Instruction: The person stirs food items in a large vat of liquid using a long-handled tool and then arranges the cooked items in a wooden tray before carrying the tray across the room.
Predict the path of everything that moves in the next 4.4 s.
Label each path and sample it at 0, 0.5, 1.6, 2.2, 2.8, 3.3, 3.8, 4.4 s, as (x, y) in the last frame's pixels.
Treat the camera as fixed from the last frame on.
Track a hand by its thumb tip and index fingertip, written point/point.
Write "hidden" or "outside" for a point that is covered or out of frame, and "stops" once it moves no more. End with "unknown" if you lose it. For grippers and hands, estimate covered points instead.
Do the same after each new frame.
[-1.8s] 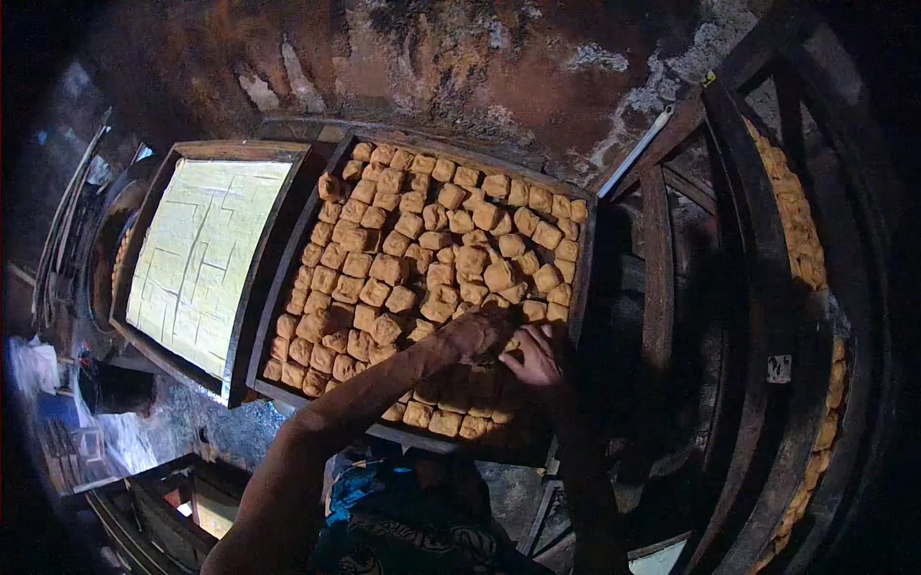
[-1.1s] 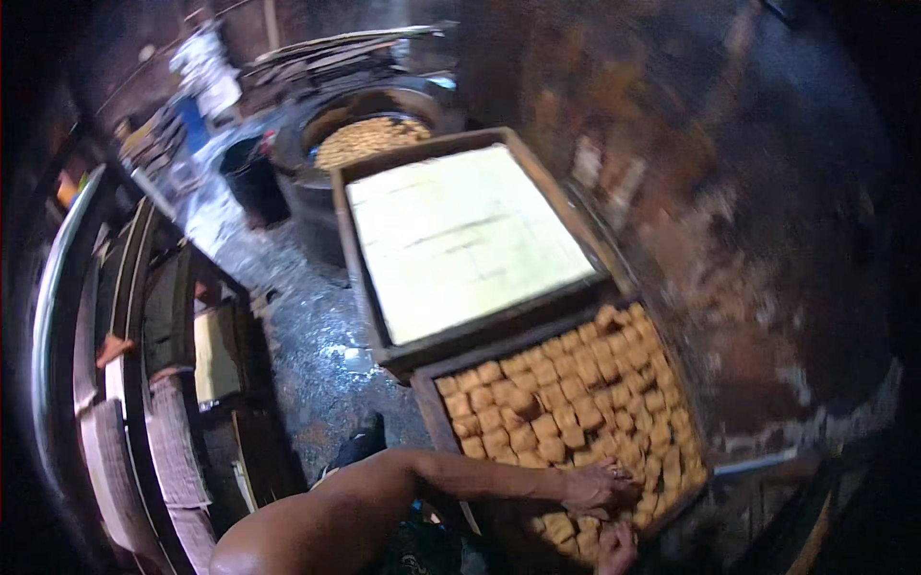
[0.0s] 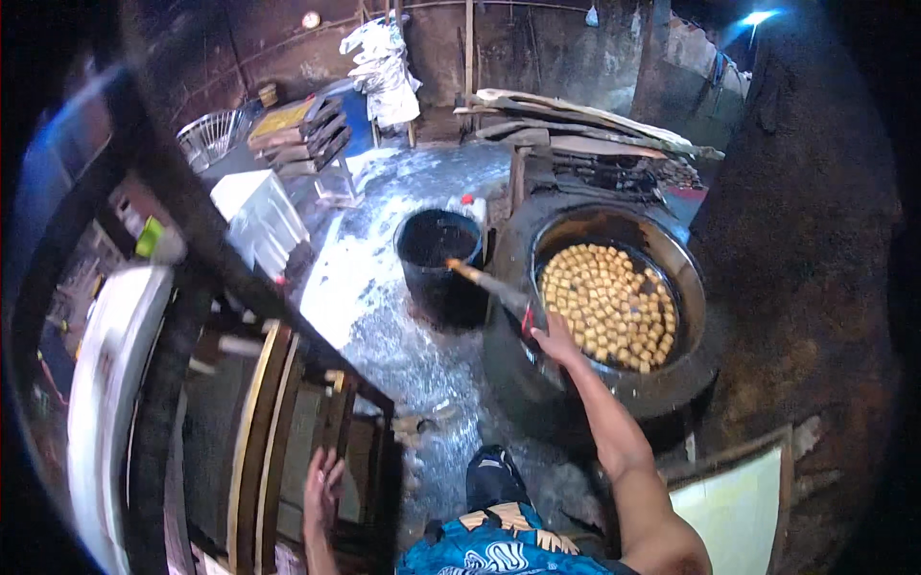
long-handled wire skimmer: (468, 272) (508, 154) (635, 188) (653, 209) (671, 216) (631, 207) (659, 221) (588, 212)
left hand: (318, 483)/(322, 465) (426, 342)/(430, 351) (455, 300)/(455, 305) (450, 305)/(448, 313) (430, 320)/(433, 323) (429, 335)/(430, 343) (416, 313)/(418, 318) (426, 317)/(428, 322)
right hand: (521, 339)/(535, 318) (508, 220)/(507, 225) (646, 270)/(652, 259) (653, 250)/(660, 247) (674, 258)/(676, 259) (658, 273)/(663, 264) (679, 263)/(682, 264) (602, 268)/(602, 271)

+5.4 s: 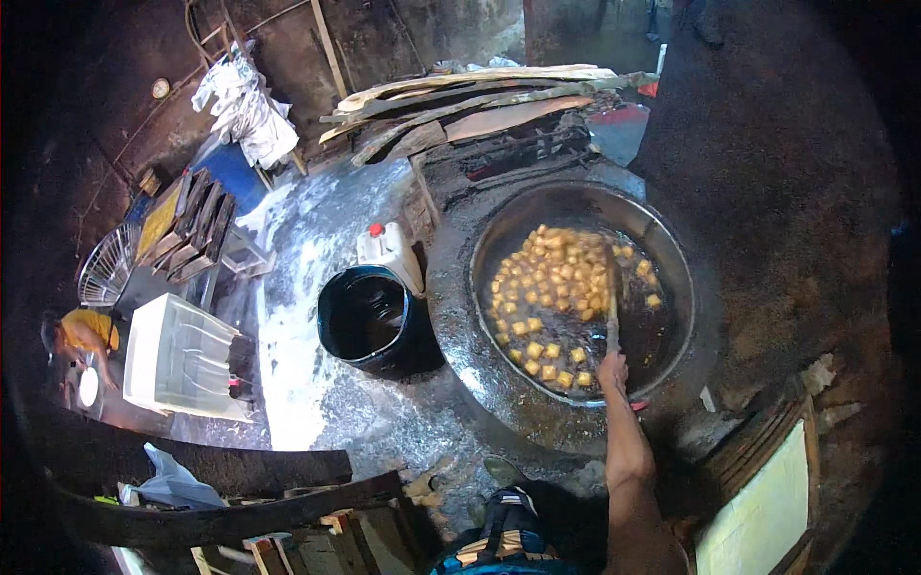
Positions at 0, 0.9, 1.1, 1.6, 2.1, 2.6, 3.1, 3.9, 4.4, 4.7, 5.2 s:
long-handled wire skimmer: (612, 298) (561, 357) (605, 334) (608, 318) (582, 265) (605, 299) (629, 290) (642, 346) (583, 384) (610, 401) (610, 556)
left hand: (379, 569)/(389, 564) (382, 568)/(386, 563) (389, 559)/(392, 554) (401, 538)/(405, 533) (405, 524)/(413, 521) (419, 513)/(428, 509) (404, 537)/(410, 532) (422, 539)/(428, 535) (404, 557)/(407, 549) outside/(400, 573) outside
right hand: (602, 365)/(614, 357) (550, 393)/(550, 395) (564, 386)/(566, 387) (607, 405)/(608, 402) (578, 307)/(575, 310) (585, 370)/(584, 373) (630, 333)/(619, 337) (629, 387)/(615, 391) (577, 448)/(571, 453) (594, 433)/(592, 437) outside

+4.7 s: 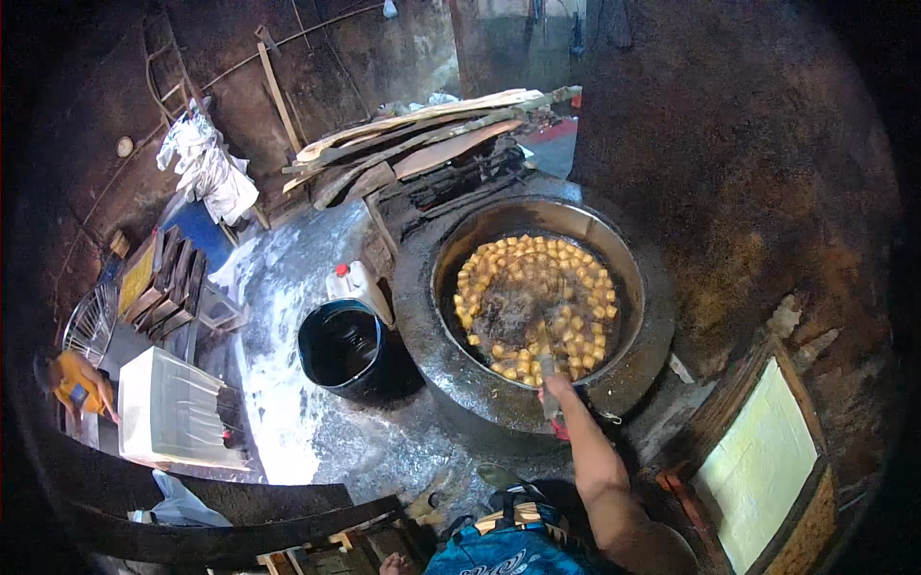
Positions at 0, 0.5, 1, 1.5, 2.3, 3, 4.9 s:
long-handled wire skimmer: (541, 339) (565, 445) (552, 520) (503, 517) (268, 457) (479, 495) hidden
left hand: (400, 553)/(404, 546) outside outside outside outside outside unknown
right hand: (542, 377)/(542, 382) (605, 537)/(619, 511) outside/(605, 571) outside/(580, 572) (319, 478)/(321, 481) (554, 511)/(538, 509) unknown

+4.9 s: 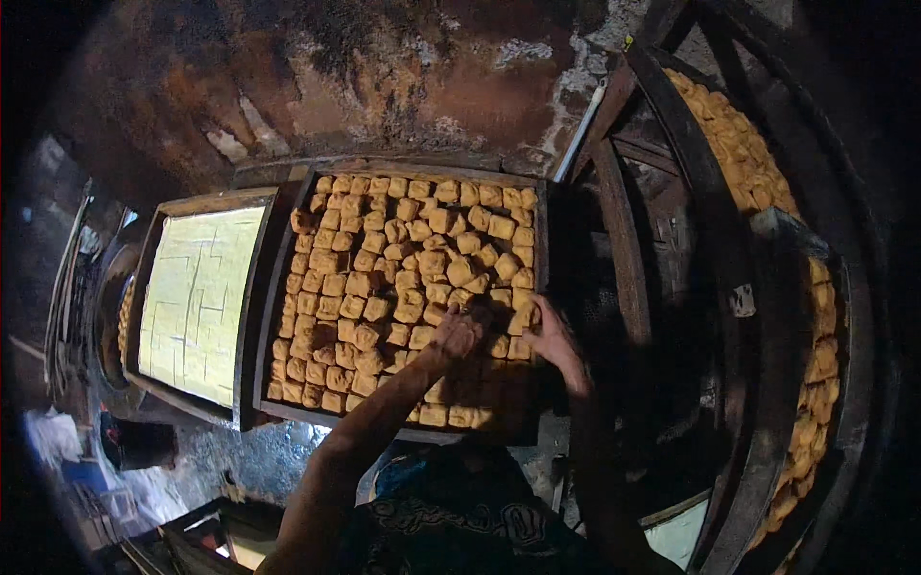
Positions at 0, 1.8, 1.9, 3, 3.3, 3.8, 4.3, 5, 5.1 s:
left hand: (459, 320)/(468, 320) (431, 230)/(449, 218) (435, 232)/(453, 218) (458, 255)/(480, 252) (456, 214)/(470, 207) (481, 201)/(486, 182) (472, 178)/(470, 174) (483, 183)/(479, 176) (479, 185)/(474, 177)
right hand: (517, 331)/(523, 297) (490, 251)/(488, 235) (493, 254)/(490, 237) (500, 245)/(495, 233) (501, 205)/(498, 194) (517, 196)/(519, 183) (504, 207)/(507, 195) (509, 186)/(507, 174) (505, 188)/(502, 175)

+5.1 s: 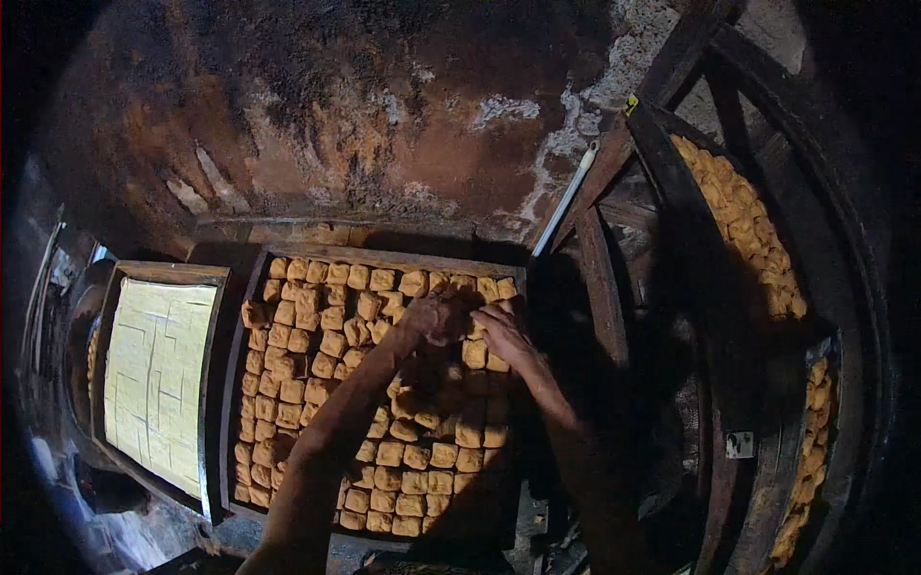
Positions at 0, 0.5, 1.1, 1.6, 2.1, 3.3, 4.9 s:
left hand: (447, 324)/(441, 310) (440, 325)/(443, 296) (450, 301)/(456, 281) (430, 284)/(435, 285) (420, 294)/(418, 293) (418, 320)/(420, 319) (465, 347)/(471, 329)
right hand: (480, 330)/(477, 311) (473, 323)/(470, 308) (469, 340)/(468, 321) (474, 330)/(481, 314) (463, 344)/(457, 331) (470, 335)/(467, 317) (488, 338)/(485, 328)

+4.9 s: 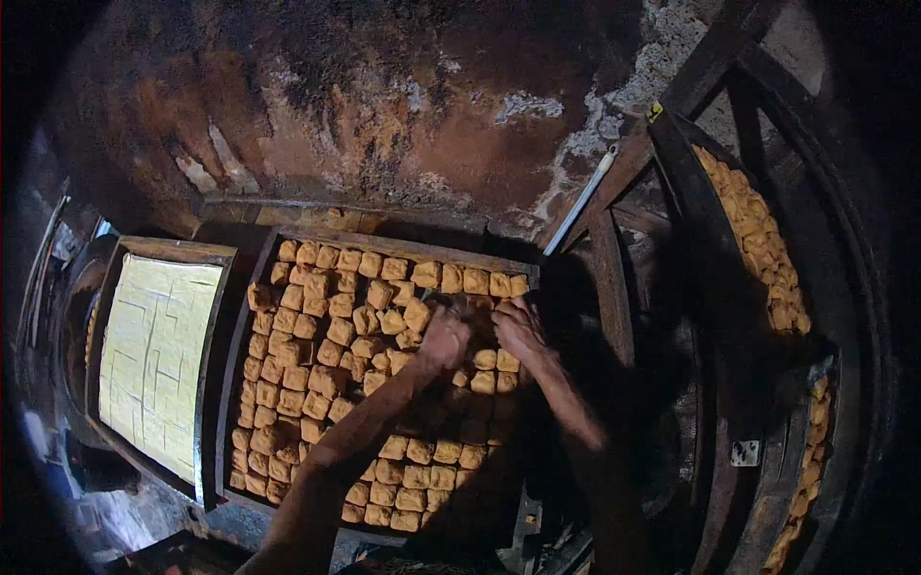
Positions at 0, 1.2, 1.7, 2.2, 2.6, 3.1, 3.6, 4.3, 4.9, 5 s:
golden fried tofu cube: hidden hidden hidden hidden hidden (439, 333) (423, 335) (432, 331) (438, 332) (418, 329)
left hand: (473, 337)/(480, 319) (439, 311)/(436, 295) (422, 314)/(418, 298) (444, 311)/(440, 301) (412, 282)/(406, 275) (387, 314)/(392, 301) (409, 291)/(409, 275) (413, 295)/(417, 285) (437, 307)/(442, 297) (403, 291)/(404, 279)
right hand: (498, 329)/(494, 318) (479, 305)/(474, 293) (468, 298)/(456, 283) (472, 293)/(465, 279) (484, 303)/(471, 293) (435, 341)/(438, 322) (429, 338)/(425, 325) (427, 345)/(431, 322) (442, 342)/(449, 326) (428, 335)/(433, 318)

